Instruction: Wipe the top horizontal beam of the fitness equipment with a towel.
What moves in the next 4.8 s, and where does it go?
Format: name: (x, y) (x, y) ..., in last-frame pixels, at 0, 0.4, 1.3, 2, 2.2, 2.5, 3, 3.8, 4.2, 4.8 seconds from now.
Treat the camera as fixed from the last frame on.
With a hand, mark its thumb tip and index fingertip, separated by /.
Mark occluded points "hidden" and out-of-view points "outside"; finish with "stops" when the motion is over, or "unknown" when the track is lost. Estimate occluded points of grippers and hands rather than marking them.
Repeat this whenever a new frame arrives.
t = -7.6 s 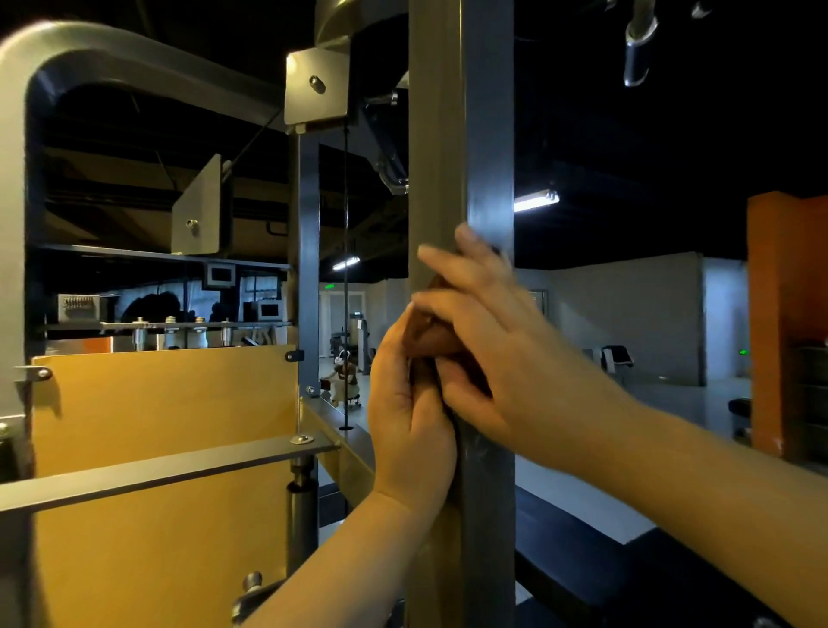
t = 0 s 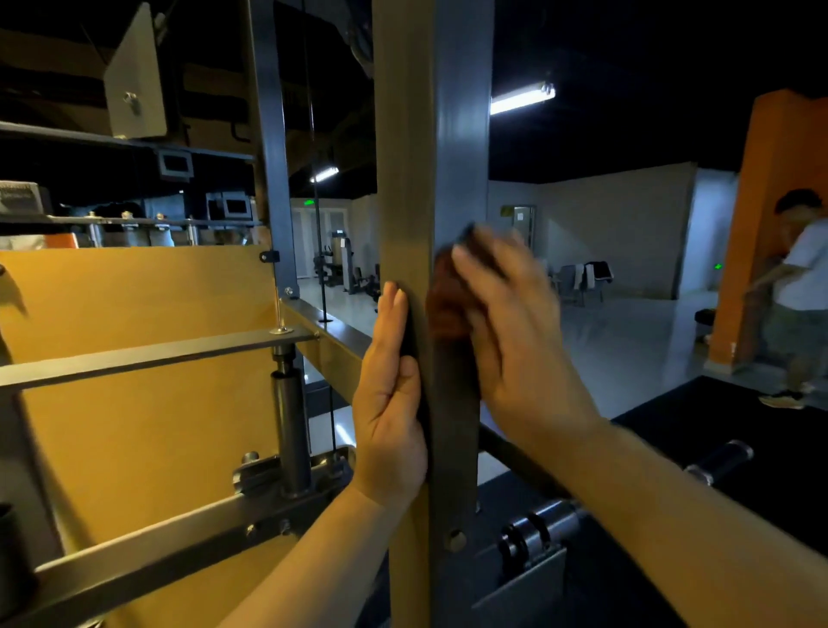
reddish-brown towel: hidden (453, 473) (429, 377) (426, 448) (414, 357) (406, 415) (423, 281) outside outside outside

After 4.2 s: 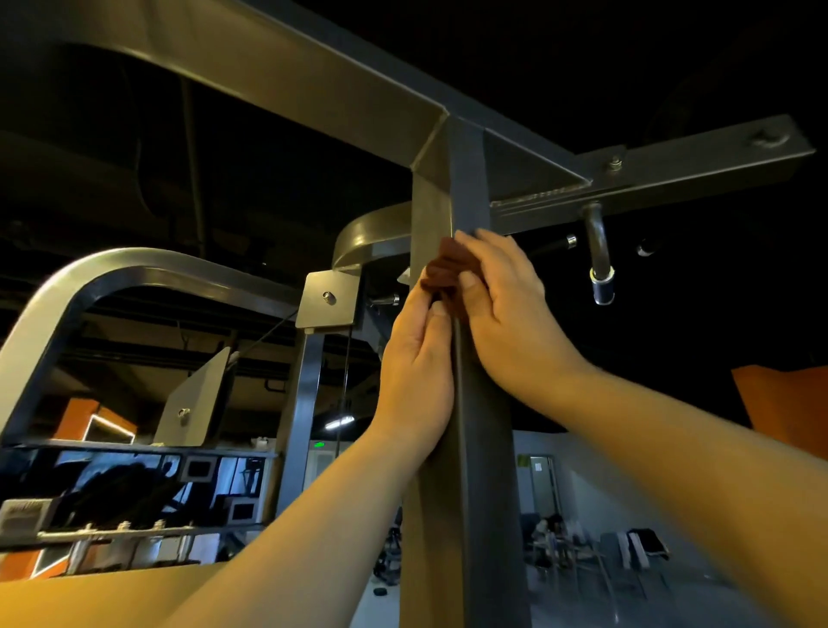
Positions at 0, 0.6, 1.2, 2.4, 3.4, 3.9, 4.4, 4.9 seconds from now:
reddish-brown towel: (449, 267) (453, 363) (458, 573) outside outside outside outside outside
left hand: (441, 303)/(460, 274) (438, 385)/(436, 330) (446, 539)/(434, 458) outside/(429, 566) outside outside outside outside
right hand: (464, 273)/(456, 231) (475, 379)/(463, 324) (483, 599)/(468, 508) outside outside outside outside outside

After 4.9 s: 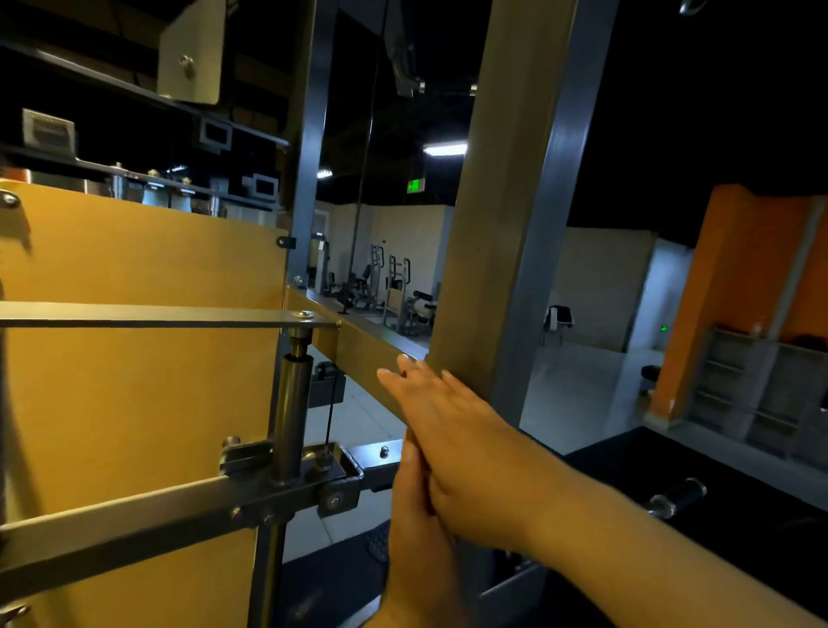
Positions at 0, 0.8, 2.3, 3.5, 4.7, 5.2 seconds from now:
reddish-brown towel: (493, 344) (498, 225) outside hidden hidden hidden
left hand: (425, 434)/(434, 400) (491, 242)/(487, 197) outside unknown
right hand: (404, 447)/(369, 361) (525, 258)/(540, 187) outside unknown

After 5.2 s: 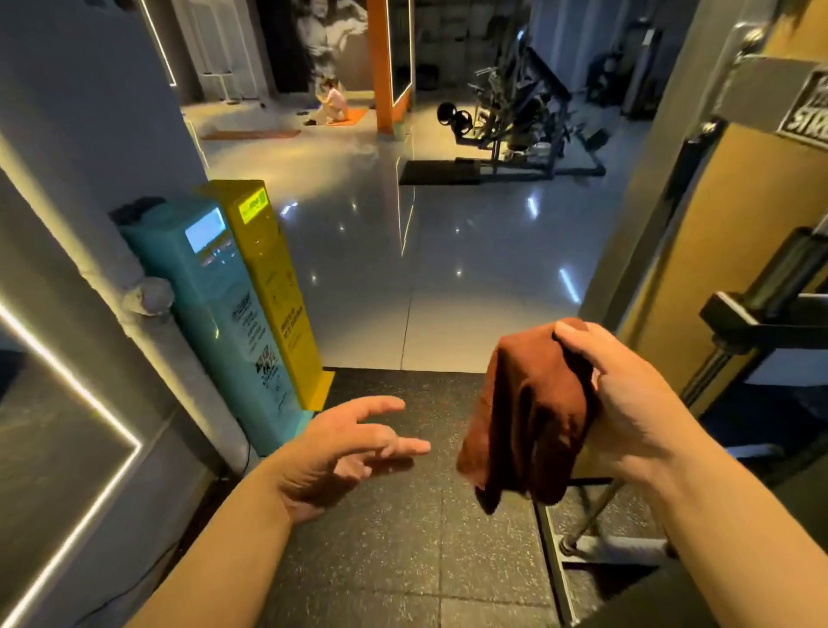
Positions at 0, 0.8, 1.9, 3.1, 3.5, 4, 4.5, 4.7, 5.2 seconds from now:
reddish-brown towel: (530, 414) (585, 329) (577, 330) (631, 392) (589, 430) (533, 477) (532, 533) (547, 558) (561, 590)
left hand: (411, 436)/(408, 411) (533, 318)/(520, 292) (606, 296)/(587, 300) (614, 386)/(659, 377) (592, 410)/(609, 419) (534, 462)/(537, 450) (540, 513)/(548, 523) (556, 543)/(563, 551) (575, 574)/(573, 581)
right hand: (554, 326)/(545, 330) (660, 293)/(657, 302) (640, 309)/(633, 315) (607, 405)/(666, 404) (583, 447)/(605, 442) (525, 489)/(527, 479) (522, 535)/(519, 537) (531, 559)/(533, 562) (545, 587)/(546, 584)

